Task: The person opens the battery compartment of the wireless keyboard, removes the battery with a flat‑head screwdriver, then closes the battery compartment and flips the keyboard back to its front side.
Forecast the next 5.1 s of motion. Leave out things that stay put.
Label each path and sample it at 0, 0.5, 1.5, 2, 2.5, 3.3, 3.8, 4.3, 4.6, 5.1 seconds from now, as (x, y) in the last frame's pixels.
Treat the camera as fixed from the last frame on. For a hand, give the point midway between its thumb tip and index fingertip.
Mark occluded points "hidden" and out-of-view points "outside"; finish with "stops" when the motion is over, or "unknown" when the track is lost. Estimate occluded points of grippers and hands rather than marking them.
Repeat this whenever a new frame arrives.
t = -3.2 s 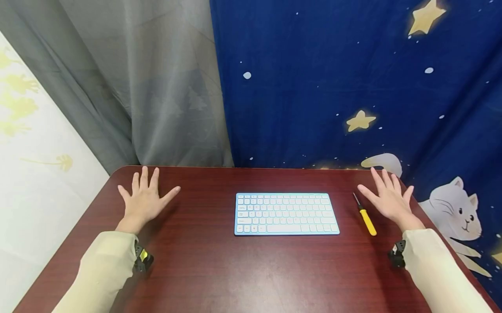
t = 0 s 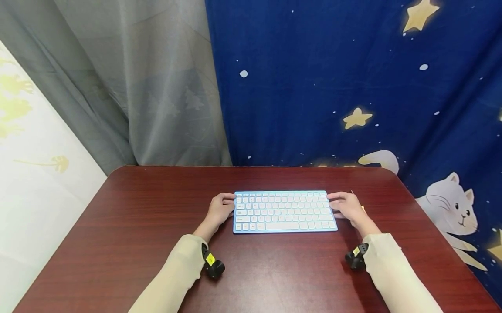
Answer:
blue wireless keyboard with white keys: (284, 211) (284, 211) (284, 209) (281, 206) (279, 205) (279, 200) (279, 195) (276, 192) stops
left hand: (230, 201) (230, 200) (229, 195) (228, 193) (225, 189) (225, 180) (224, 175) stops
right hand: (324, 201) (326, 201) (326, 197) (326, 196) (323, 196) (320, 196) (319, 191) (305, 194) (293, 199) (279, 207)

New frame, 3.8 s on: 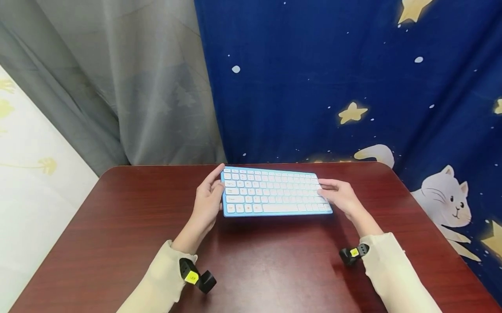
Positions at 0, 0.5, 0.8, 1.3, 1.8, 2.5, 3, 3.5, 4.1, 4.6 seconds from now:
blue wireless keyboard with white keys: (275, 192) (271, 189) (272, 190) (271, 188) (272, 187) (275, 181) (272, 174) (268, 168) (273, 166) (276, 166)
left hand: (218, 173) (217, 172) (217, 172) (216, 171) (220, 172) (229, 166) (236, 159) (242, 147) (249, 140) (252, 142)
right hand: (315, 187) (300, 190) (288, 195) (274, 204) (274, 205) (282, 200) (287, 191) (287, 187) (286, 184) (288, 183)

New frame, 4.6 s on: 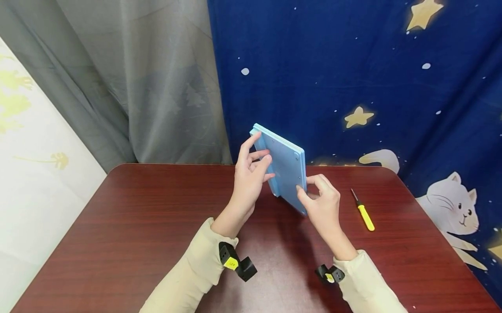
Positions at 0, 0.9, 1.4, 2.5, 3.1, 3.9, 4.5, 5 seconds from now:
blue wireless keyboard with white keys: (284, 169) (289, 164) (293, 164) (297, 162) (303, 157) (307, 161) (301, 164) (298, 166)
small blue battery cover: hidden hidden hidden hidden hidden (321, 118) (317, 123) (316, 127)
left hand: (261, 144) (263, 165) (263, 177) (261, 200) (257, 196) (250, 188) (243, 186) (238, 186)
right hand: (295, 186) (298, 179) (299, 176) (303, 171) (308, 170) (316, 172) (313, 174) (317, 178)

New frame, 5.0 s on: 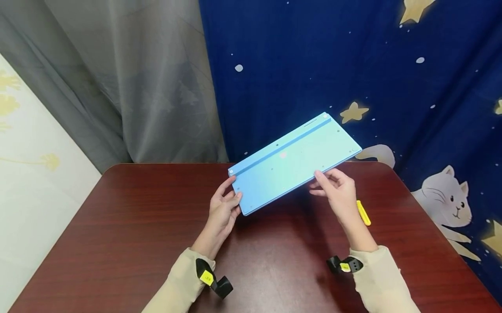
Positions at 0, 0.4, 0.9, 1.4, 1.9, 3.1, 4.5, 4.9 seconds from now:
blue wireless keyboard with white keys: (293, 163) (288, 169) (282, 175) (279, 186) (282, 197) (284, 206) (285, 211) (285, 211)
small blue battery cover: (311, 123) (309, 130) (305, 138) (307, 153) (312, 170) (311, 187) (311, 191) (311, 191)
left hand: (234, 185) (228, 187) (220, 190) (218, 193) (224, 195) (235, 202) (236, 208) (240, 200)
right hand: (313, 175) (328, 172) (334, 170) (332, 172) (327, 184) (325, 201) (324, 207) (324, 206)

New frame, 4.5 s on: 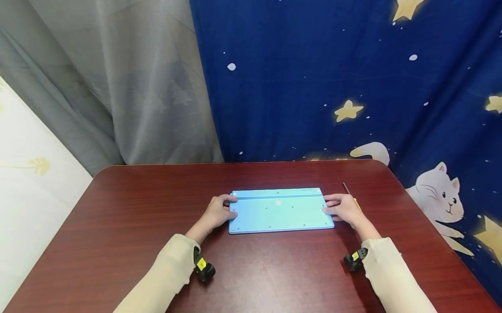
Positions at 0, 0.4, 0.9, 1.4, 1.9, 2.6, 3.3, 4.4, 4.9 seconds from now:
left hand: (232, 207) (236, 199) (253, 194) (274, 193) (286, 197) (300, 196) (301, 194) stops

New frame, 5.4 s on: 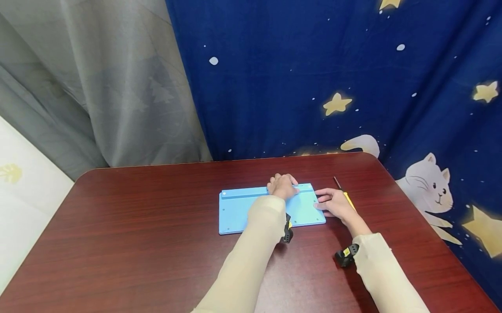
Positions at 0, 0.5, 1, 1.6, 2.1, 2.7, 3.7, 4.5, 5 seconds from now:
small blue battery cover: (301, 186) (301, 186) (301, 186) (299, 186) (299, 186) (299, 187) (291, 183) (270, 180) (268, 180)
left hand: (294, 190) (294, 190) (294, 189) (294, 187) (291, 186) (290, 186) (281, 182) (260, 178) (257, 178)

